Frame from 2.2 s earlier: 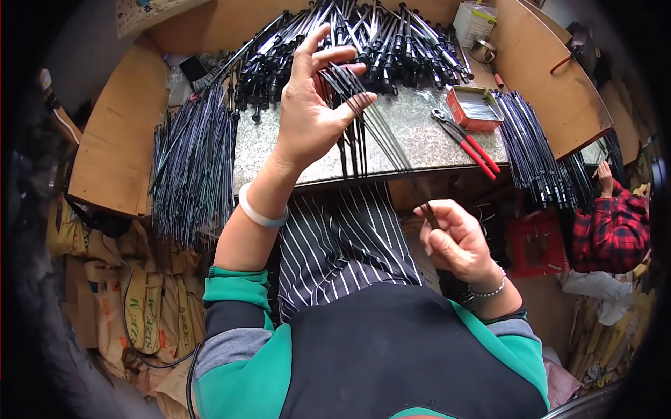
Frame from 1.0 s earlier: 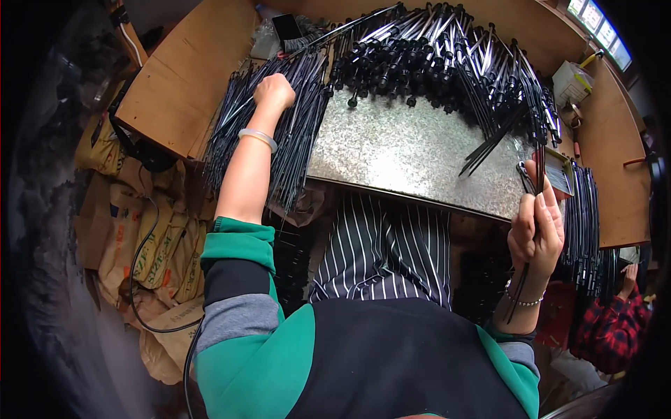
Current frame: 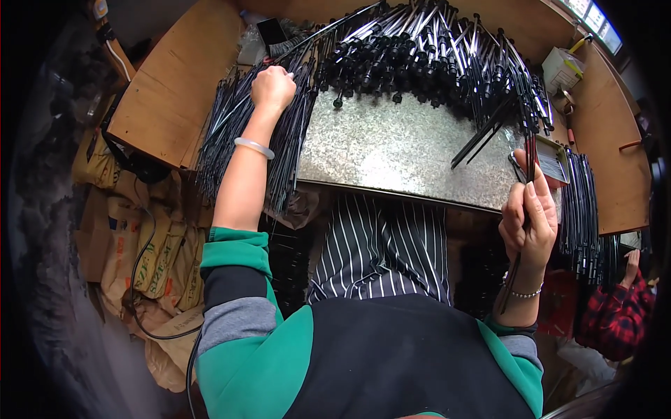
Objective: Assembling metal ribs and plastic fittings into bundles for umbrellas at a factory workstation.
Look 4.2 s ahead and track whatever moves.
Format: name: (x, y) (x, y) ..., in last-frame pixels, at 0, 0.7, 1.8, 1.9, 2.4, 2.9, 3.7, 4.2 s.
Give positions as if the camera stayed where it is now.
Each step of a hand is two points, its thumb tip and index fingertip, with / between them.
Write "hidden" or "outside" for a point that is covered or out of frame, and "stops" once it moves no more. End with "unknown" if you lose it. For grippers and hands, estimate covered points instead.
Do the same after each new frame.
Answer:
bundle of black umbrella ribs: (529, 157) (480, 150) (474, 148) (479, 146) (515, 150) (469, 170) (461, 179) (461, 177)
left hand: (291, 78)/(284, 76) (413, 144)/(418, 141) (472, 138)/(464, 148) (453, 135)/(445, 144) (297, 63)/(281, 62) (484, 113)/(497, 116) (460, 179)/(475, 167) (465, 186)/(492, 193)
right hand: (531, 185)/(519, 152) (479, 181)/(463, 154) (474, 175)/(462, 158) (489, 177)/(474, 162) (521, 169)/(501, 155) (467, 245)/(462, 240) (456, 179)/(455, 164) (471, 178)/(468, 159)

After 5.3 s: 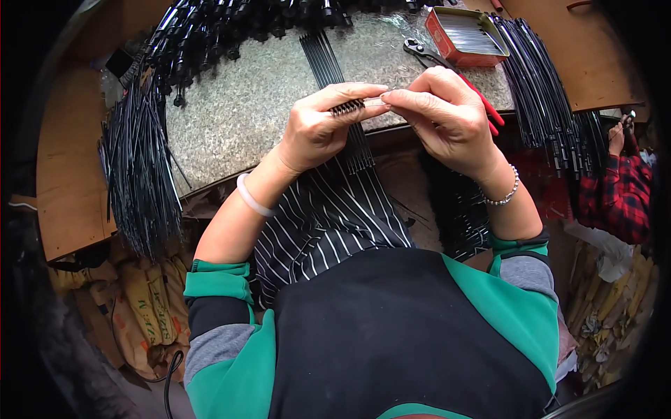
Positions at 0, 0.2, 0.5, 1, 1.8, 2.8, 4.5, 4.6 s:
bundle of black umbrella ribs: (344, 107) (345, 110) (345, 111) (343, 112) (341, 114) (344, 115) (315, 197) (316, 198)
thin silver tie wire: (375, 100) (371, 103) (367, 109) (368, 105) (353, 111) (351, 116) (270, 296) (270, 295)
left hand: (350, 112)/(391, 105) (358, 111)/(386, 110) (362, 116)/(387, 113) (359, 115)/(386, 111) (359, 114)/(389, 110) (363, 123)/(380, 114) (324, 256)/(337, 206) (324, 253)/(336, 203)
right hand: (404, 109)/(390, 95) (398, 111)/(383, 98) (393, 113)/(381, 101) (398, 107)/(381, 99) (400, 116)/(361, 106) (380, 123)/(359, 109) (397, 133)/(392, 123) (398, 133)/(392, 122)

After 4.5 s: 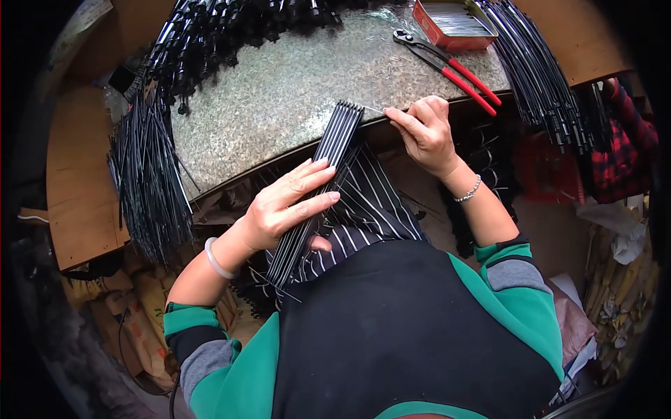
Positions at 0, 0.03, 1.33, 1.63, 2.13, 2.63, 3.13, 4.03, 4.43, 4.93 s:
bundle of black umbrella ribs: (318, 189) (318, 189) (324, 193) (326, 195) (407, 76) (445, 98) (412, 86) (345, 97) (316, 99) (344, 89)
metal umbrella shaft with black fittings: hidden hidden hidden hidden hidden hidden (239, 54) (254, 152) (269, 147) (262, 146)
thin silver tie wire: (278, 288) (277, 287) (273, 283) (279, 287) (394, 181) hidden hidden hidden hidden hidden
thin silver tie wire: (372, 109) (373, 110) (369, 114) (368, 112) (380, 22) (424, 40) (387, 30) (302, 52) (282, 50) (308, 42)
left hand: (330, 247)/(339, 195) (330, 244)/(338, 193) (329, 234)/(343, 201) (332, 247)/(346, 206) (436, 136)/(434, 97) outside outside (196, 86)/(206, 33) (225, 85)/(225, 33) (202, 93)/(206, 45)
right hand: (396, 122)/(389, 113) (396, 122)/(389, 112) (391, 123)/(381, 111) (368, 150)/(374, 102) (392, 149)/(368, 136) (432, 124)/(403, 112) (412, 106)/(377, 104) (337, 134)/(319, 132) (307, 130)/(285, 117) (339, 107)/(324, 127)

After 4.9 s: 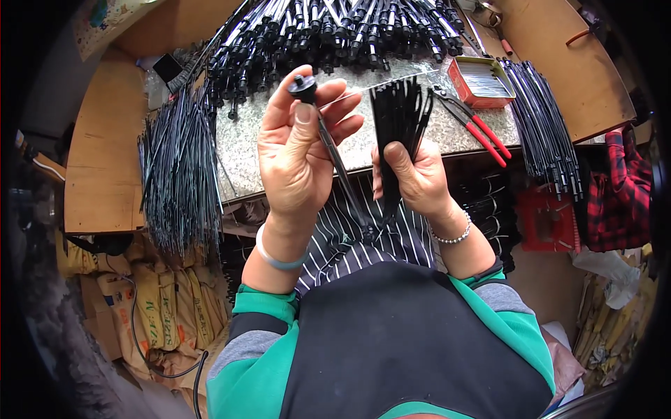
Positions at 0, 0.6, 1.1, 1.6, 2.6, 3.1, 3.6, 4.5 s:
bundle of black umbrella ribs: (398, 131) (406, 136) (383, 134) (381, 138) (391, 135) (390, 135) (384, 143) (385, 155)
metal umbrella shaft with black fittings: (335, 162) (349, 160) (357, 159) (363, 150) (381, 148) (383, 144) (376, 147) (382, 155)
thin silver tie wire: (377, 87) (400, 90) (382, 90) (383, 99) (402, 100) (408, 90) (388, 91) (390, 100)
left hand: (298, 105)/(303, 65) (325, 105)/(324, 65) (340, 112)/(337, 76) (340, 108)/(357, 85) (365, 102)/(368, 77) (379, 96)/(395, 82) (368, 104)/(363, 77) (347, 111)/(373, 87)
right hand: (396, 145)/(375, 158) (393, 158)/(376, 158) (373, 155)/(359, 160) (376, 152)/(360, 139) (391, 139)/(379, 124) (387, 134)/(382, 127) (387, 142)/(394, 131) (392, 147)/(391, 138)

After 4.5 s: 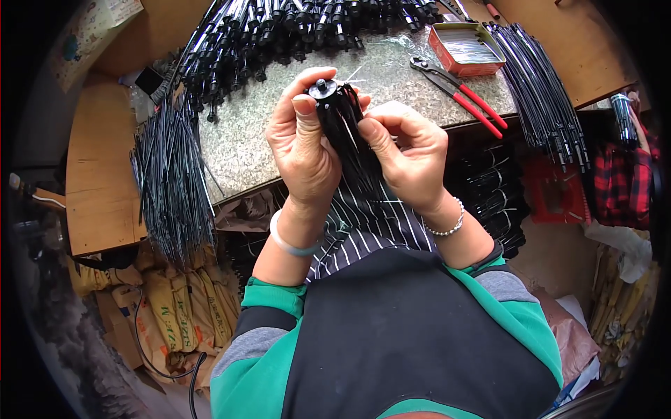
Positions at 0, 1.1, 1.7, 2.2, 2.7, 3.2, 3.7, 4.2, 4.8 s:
bundle of black umbrella ribs: (351, 141) (317, 159) (292, 134) (293, 134) (294, 150) (300, 151) (303, 150) (312, 150) (324, 149)
metal umbrella shaft with black fittings: (348, 141) (316, 150) (289, 122) (290, 122) (292, 137) (299, 139) (302, 137) (312, 137) (324, 149)
red-handled pincers: (459, 93) (459, 93) (432, 113) (385, 140) (385, 159) (389, 174) (385, 161) (396, 149) (444, 93)
thin silver tie wire: (349, 81) (345, 151) (316, 116) (315, 115) (317, 135) (323, 139) (324, 136) (333, 137) hidden
left hand: (295, 102)/(328, 70) (349, 125)/(333, 87) (319, 109)/(320, 92) (320, 109)/(315, 92) (328, 127)/(332, 106) (333, 133)/(340, 115) (337, 130)/(345, 116) (345, 135)/(352, 114) (233, 93)/(256, 64)
right hand: (362, 130)/(360, 121) (396, 137)/(394, 167) (456, 167)/(460, 159) (425, 193)/(428, 170) (423, 218)/(414, 165) (436, 231)/(417, 206) (419, 201)/(397, 140) (434, 175)/(432, 157) (422, 119)/(431, 66)

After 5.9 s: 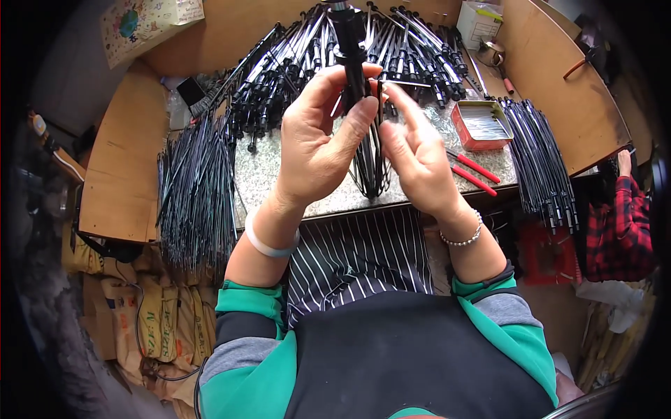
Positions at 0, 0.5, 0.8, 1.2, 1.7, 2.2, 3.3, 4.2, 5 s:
bundle of black umbrella ribs: (367, 141) (368, 138) (370, 138) (372, 138) (375, 135) (370, 139) (374, 136) (382, 148) (384, 144)
metal umbrella shaft with black fittings: (358, 94) (367, 96) (374, 96) (365, 97) (364, 97) (363, 103) (375, 101) (394, 114) (384, 110)
thin silver tie wire: (401, 83) (400, 82) (402, 81) (400, 89) (400, 99) (376, 107) (377, 97) (417, 99) (408, 88)
left hand: (373, 105)/(358, 60) (385, 86)/(364, 45) (394, 103)/(368, 63) (365, 101)/(352, 66) (367, 106)/(354, 78) (373, 110)/(347, 87) (378, 121)/(338, 61) (402, 126)/(403, 78) (392, 102)/(387, 44)
right hand: (381, 134)/(390, 93) (381, 123)/(385, 106) (380, 121)/(384, 105) (377, 135)/(389, 122) (387, 145)/(392, 128) (376, 146)/(381, 113) (378, 135)/(391, 88) (400, 149)/(400, 124) (387, 145)/(396, 123)

